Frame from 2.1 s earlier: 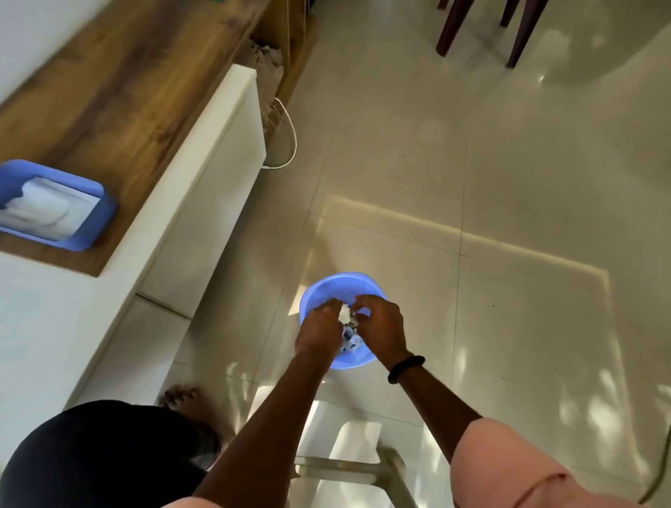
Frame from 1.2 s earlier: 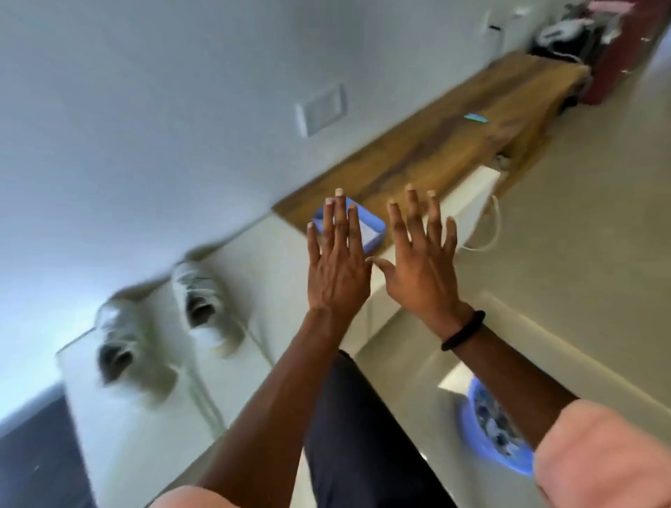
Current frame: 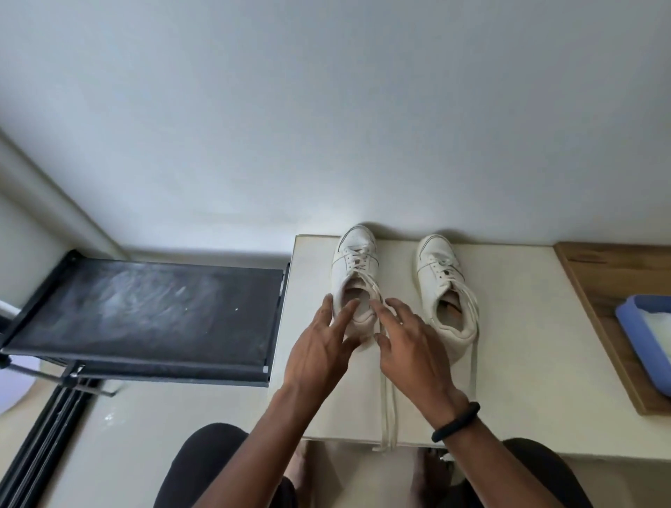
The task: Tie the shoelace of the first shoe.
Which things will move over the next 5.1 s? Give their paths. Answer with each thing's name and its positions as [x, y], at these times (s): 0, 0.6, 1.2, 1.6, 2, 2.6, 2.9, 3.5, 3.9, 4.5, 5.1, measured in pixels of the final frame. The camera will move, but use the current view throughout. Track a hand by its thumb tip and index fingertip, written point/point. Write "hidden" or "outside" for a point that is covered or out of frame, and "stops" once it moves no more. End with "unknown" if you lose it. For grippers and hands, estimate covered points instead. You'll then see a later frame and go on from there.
white lace-up sneaker: [355, 281] [357, 288] [368, 335] [369, 336] [369, 336] [368, 338] [367, 337] [368, 340] [366, 339] [359, 333] [382, 356]
left hand: [361, 332]/[353, 296] [363, 349]/[351, 329] [370, 355]/[355, 337] [364, 339]/[370, 327] [366, 332]/[366, 328] [303, 295]/[323, 301] [244, 301]/[273, 304] [347, 326]/[346, 322] [352, 336]/[344, 341] [344, 328]/[334, 334] [384, 344]/[388, 346]
right hand: [380, 340]/[374, 299] [378, 347]/[370, 312] [398, 389]/[377, 354] [383, 345]/[387, 334] [391, 344]/[395, 344] [408, 338]/[401, 333] [486, 289]/[470, 278] [442, 315]/[435, 302] [397, 340]/[395, 343] [407, 319]/[414, 332] [352, 301]/[374, 307]

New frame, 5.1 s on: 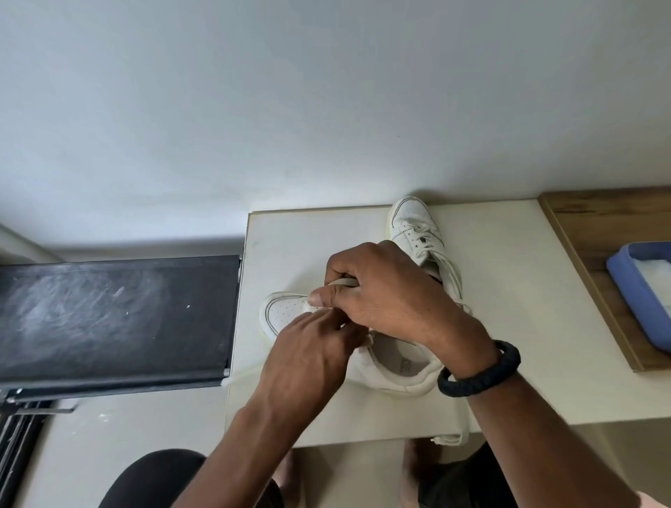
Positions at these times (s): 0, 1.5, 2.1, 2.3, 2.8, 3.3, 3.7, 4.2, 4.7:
white lace-up sneaker: [354, 350] [342, 347] [348, 348] [349, 348] [349, 346] [347, 349] [344, 342] [339, 348] [334, 348]
left hand: [354, 338]/[359, 339] [333, 320]/[343, 321] [350, 344]/[348, 343] [351, 344]/[350, 344] [344, 335]/[340, 339] [343, 333]/[337, 328] [339, 322]/[347, 316] [335, 322]/[331, 335] [324, 325]/[325, 351]
right hand: [307, 292]/[336, 296] [353, 340]/[352, 341] [355, 254]/[366, 271] [410, 202]/[406, 220] [429, 233]/[435, 198] [351, 333]/[346, 327] [351, 321]/[351, 330] [341, 337]/[347, 337] [335, 344]/[339, 337]

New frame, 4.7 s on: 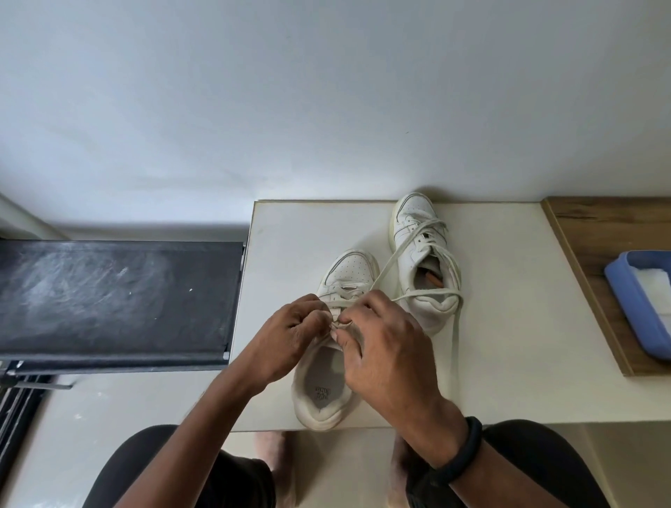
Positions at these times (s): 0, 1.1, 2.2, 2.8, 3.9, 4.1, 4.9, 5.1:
white lace-up sneaker: [334, 335] [336, 335] [337, 337] [340, 324] stops
left hand: [326, 313]/[325, 338] [335, 301]/[336, 328] [326, 298]/[323, 324] [327, 294]/[329, 317] [297, 318]/[287, 320] [237, 299]/[229, 303] [325, 316]/[319, 319] [317, 315]/[309, 315]
right hand: [336, 332]/[340, 325] [347, 324]/[361, 334] [462, 317]/[457, 302] [345, 328]/[349, 301] [379, 313]/[384, 321] [379, 314]/[387, 321] [394, 314]/[397, 321] [397, 318]/[401, 325]

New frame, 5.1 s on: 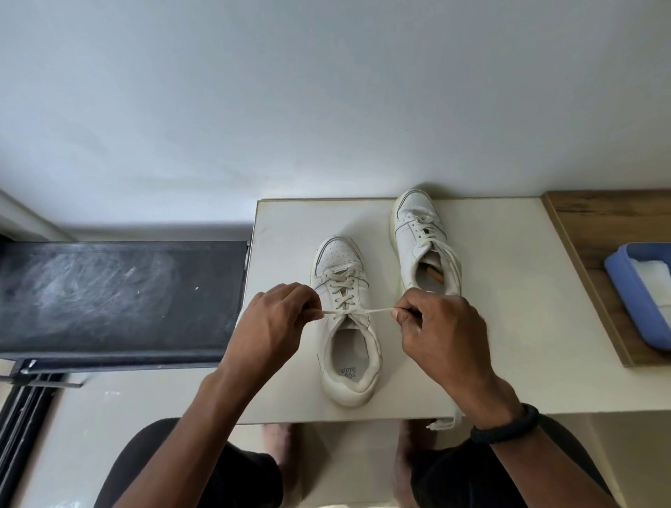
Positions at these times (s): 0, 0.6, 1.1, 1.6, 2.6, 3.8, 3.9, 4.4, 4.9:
left hand: [320, 310]/[312, 310] [307, 318]/[311, 316] [315, 281]/[316, 286] [321, 273]/[337, 280] [353, 293]/[352, 286] [340, 280]/[340, 289] [342, 277]/[342, 289] [339, 279]/[336, 287] [335, 281]/[335, 287]
right hand: [398, 312]/[403, 319] [395, 316]/[396, 322] [373, 297]/[372, 293] [352, 270]/[342, 276] [355, 284]/[354, 273] [354, 284]/[344, 275] [355, 283]/[345, 277] [348, 286]/[340, 282] [343, 292]/[340, 291]

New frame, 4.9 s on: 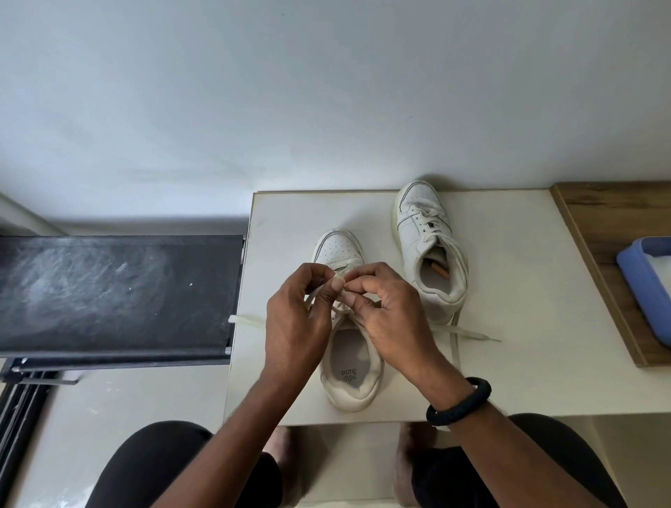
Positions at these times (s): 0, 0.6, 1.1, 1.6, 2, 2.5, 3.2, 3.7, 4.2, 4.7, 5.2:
left hand: [335, 278]/[335, 285] [340, 276]/[333, 285] [326, 279]/[321, 292] [331, 280]/[325, 296] [340, 286]/[335, 297] [315, 280]/[314, 291] [318, 288]/[316, 296] [313, 288]/[309, 299] [313, 293]/[308, 304] [316, 301]/[317, 293] [301, 297]/[310, 294]
right hand: [343, 290]/[341, 289] [351, 285]/[348, 290] [350, 300]/[351, 295] [338, 295]/[340, 296] [342, 292]/[345, 303] [361, 310]/[372, 316] [367, 300]/[370, 298] [386, 300]/[387, 294] [403, 304]/[401, 309] [406, 291]/[405, 286] [414, 305]/[408, 305]

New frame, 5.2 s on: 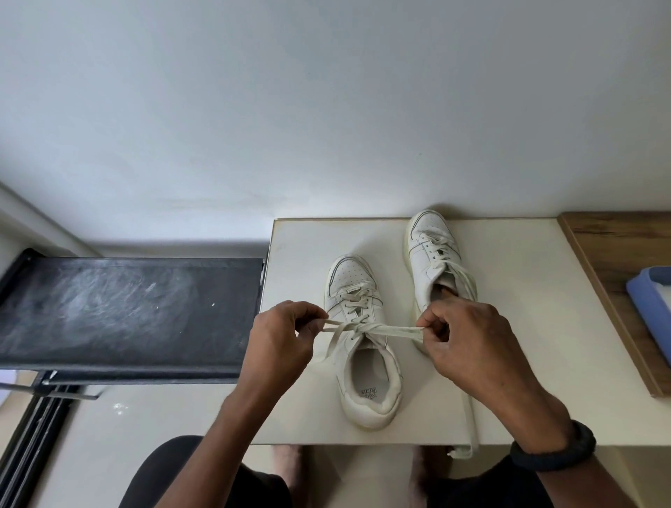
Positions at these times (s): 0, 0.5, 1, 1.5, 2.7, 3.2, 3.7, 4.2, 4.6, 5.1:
left hand: [318, 319]/[326, 316] [313, 325]/[324, 324] [350, 331]/[351, 325] [336, 324]/[337, 325] [321, 325]/[327, 322] [281, 314]/[287, 316] [324, 335]/[325, 336] [289, 321]/[291, 329] [317, 314]/[318, 306] [357, 331]/[359, 324]
right hand: [424, 328]/[418, 328] [427, 336]/[419, 339] [405, 325]/[392, 309] [394, 333]/[395, 334] [418, 330]/[413, 335] [419, 329]/[417, 338] [415, 327]/[415, 333] [455, 348]/[465, 359] [510, 314]/[492, 300] [453, 306]/[447, 298]

